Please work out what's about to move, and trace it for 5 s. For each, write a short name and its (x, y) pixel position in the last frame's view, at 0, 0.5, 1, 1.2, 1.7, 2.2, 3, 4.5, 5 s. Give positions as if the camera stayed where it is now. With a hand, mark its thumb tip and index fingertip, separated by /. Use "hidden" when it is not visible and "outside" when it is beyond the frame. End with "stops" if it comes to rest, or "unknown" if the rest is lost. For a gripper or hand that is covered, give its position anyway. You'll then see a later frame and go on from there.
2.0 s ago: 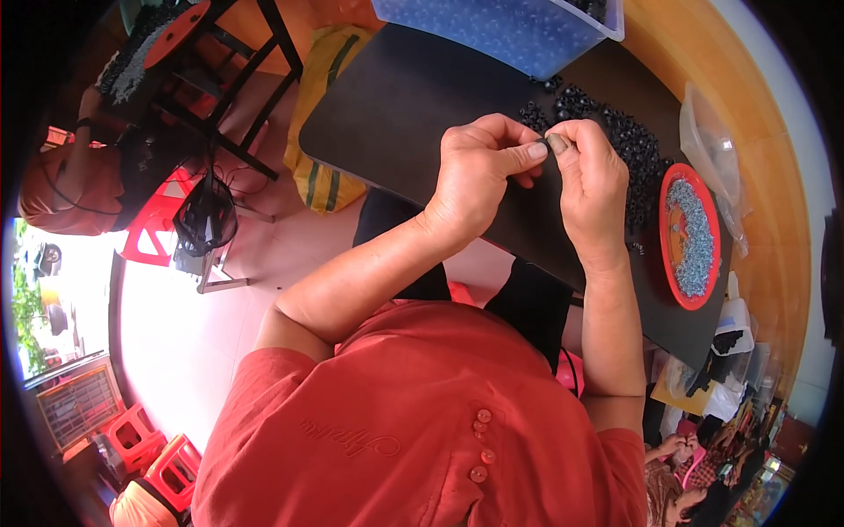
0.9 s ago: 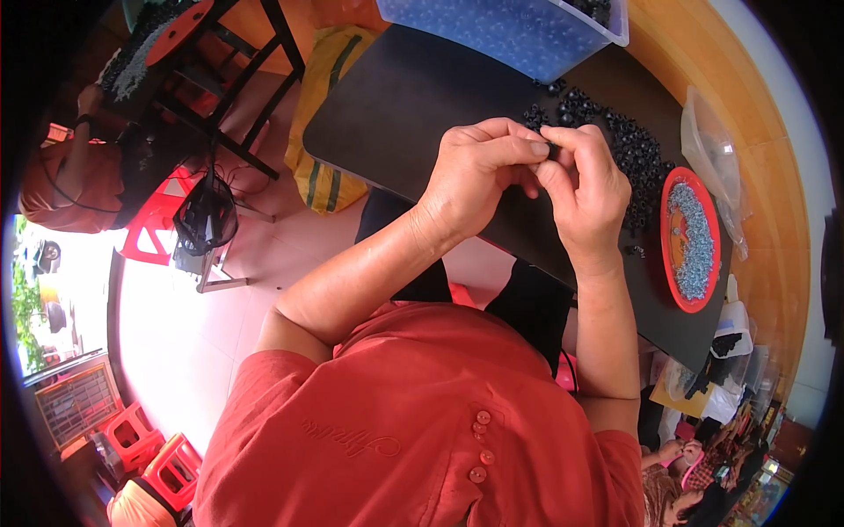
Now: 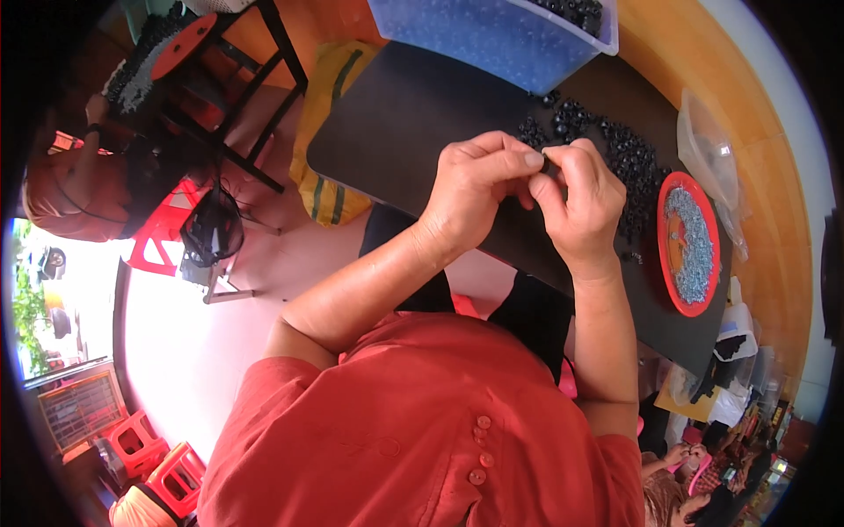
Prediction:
small black plastic wheel: hidden hidden hidden hidden hidden (598, 117) (596, 141) (624, 152) (654, 165)
left hand: (526, 154)/(534, 162) outside (552, 112)/(553, 110) (539, 105)/(540, 103) unknown
right hand: (539, 172)/(553, 163) (558, 155)/(578, 147) (513, 177)/(526, 166) (549, 167)/(556, 155) (593, 128)/(591, 112) (604, 129)/(604, 114) (616, 151)/(623, 137) (642, 147)/(649, 144) (679, 145)/(681, 145)

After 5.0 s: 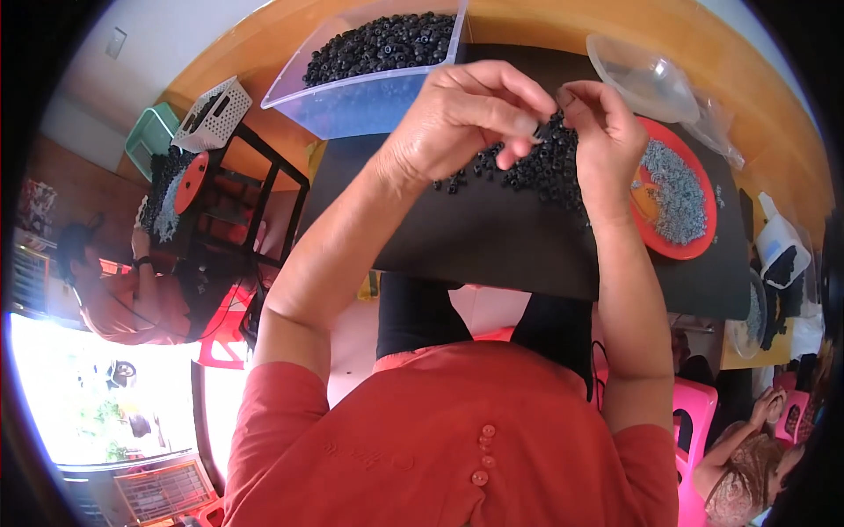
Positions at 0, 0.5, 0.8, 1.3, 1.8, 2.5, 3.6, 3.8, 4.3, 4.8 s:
small black plastic wheel: (542, 129) (514, 109) (515, 115) (512, 121) (515, 126) (510, 125) (507, 131) (512, 135) (508, 133) hidden
left hand: (524, 119)/(534, 111) (504, 109)/(507, 101) (505, 118)/(510, 106) (505, 128)/(509, 114) (506, 134)/(510, 119) (502, 133)/(510, 117) (503, 136)/(510, 122) (506, 140)/(516, 125) (503, 127)/(505, 120) (500, 117)/(503, 109)
right hand: (562, 94)/(566, 92) (527, 113)/(524, 106) (527, 121)/(524, 113) (525, 130)/(525, 121) (527, 131)/(528, 130) (518, 133)/(517, 133) (515, 134)/(510, 144) (521, 141)/(514, 144) (512, 140)/(506, 118) (670, 35)/(690, 6)

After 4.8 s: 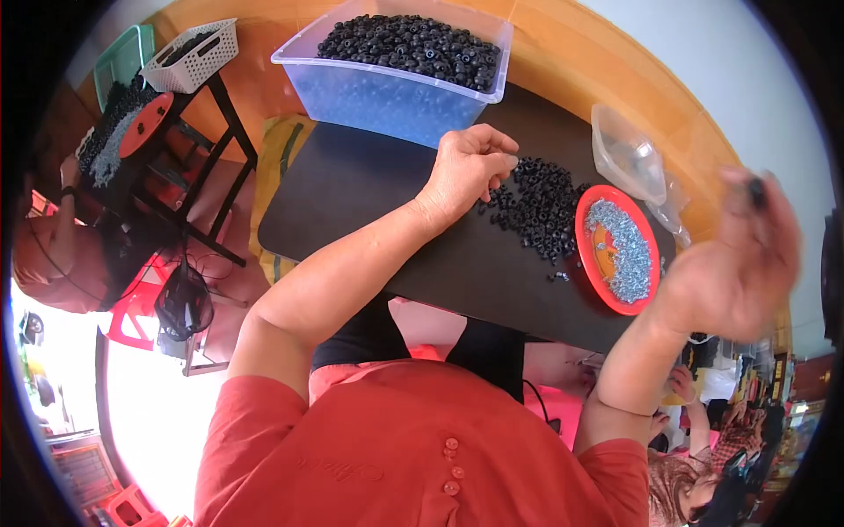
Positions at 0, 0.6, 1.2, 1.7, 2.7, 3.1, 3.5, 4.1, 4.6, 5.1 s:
small black plastic wheel: (757, 192) hidden hidden hidden (610, 233) (582, 194) (551, 159) (507, 116) stops
left hand: (510, 161)/(512, 152) (496, 163)/(500, 156) (489, 164)/(493, 157) (487, 163)/(490, 157) (502, 170)/(506, 165) (493, 158)/(496, 153) (487, 160)/(489, 156) (477, 152)/(479, 149) (442, 153)/(435, 137) (475, 200)/(456, 153)
right hand: (706, 176)/(733, 169) (542, 201)/(541, 198) (583, 212)/(589, 210) (635, 250)/(640, 245) (627, 229)/(608, 224) (688, 147)/(687, 126) (557, 168)/(559, 160) (535, 186)/(540, 183) (559, 174)/(562, 172) (569, 173)/(571, 171)

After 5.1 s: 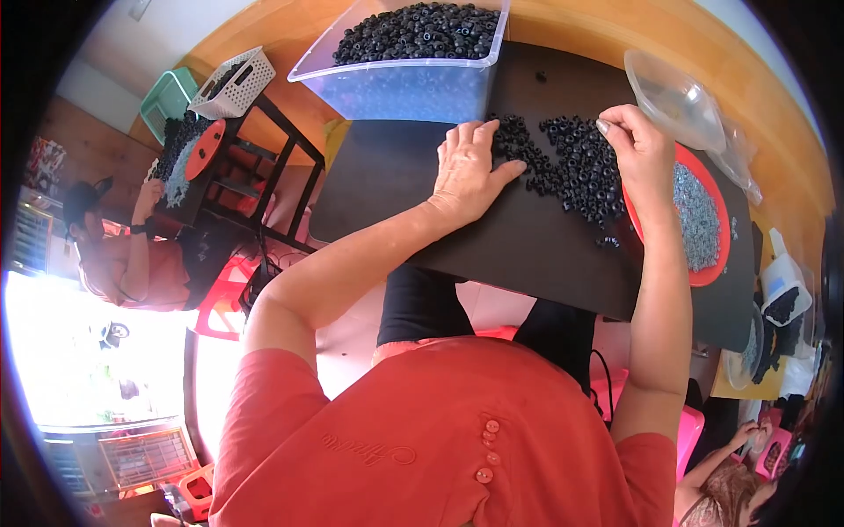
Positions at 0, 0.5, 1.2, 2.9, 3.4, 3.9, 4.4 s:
left hand: (518, 168)/(491, 122) (545, 161)/(531, 114) (551, 141)/(543, 121) (560, 125)/(571, 109) (530, 105)/(536, 92) (537, 117)/(542, 115) (566, 124)/(582, 128)
right hand: (608, 124)/(609, 121) (619, 119)/(618, 113) (721, 150)/(719, 142) (699, 161)/(700, 155) (699, 158)/(699, 153) (701, 160)/(701, 155) (678, 158)/(678, 154)

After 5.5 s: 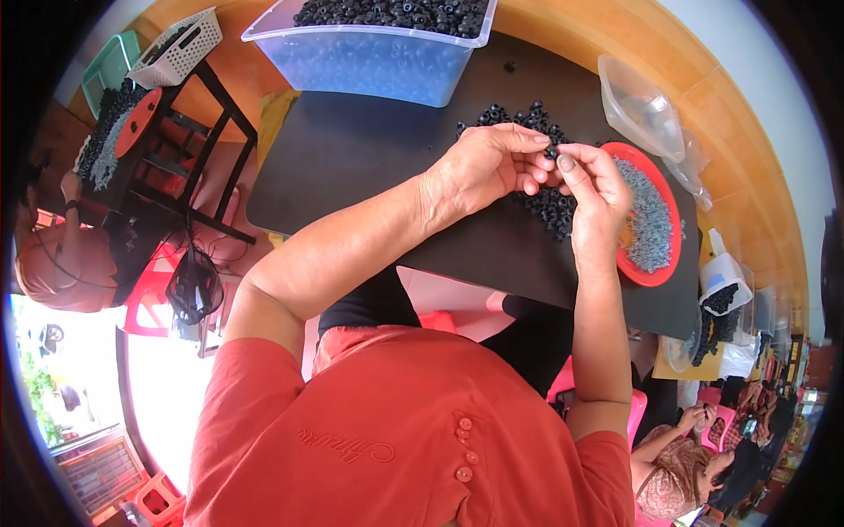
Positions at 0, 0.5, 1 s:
small black plastic wheel: (551, 152) (553, 159) (701, 173)
left hand: (538, 138)/(545, 145) (541, 143)/(545, 154) (534, 143)/(536, 164)
right hand: (565, 156)/(560, 150) (547, 170)/(555, 153) (697, 176)/(700, 168)

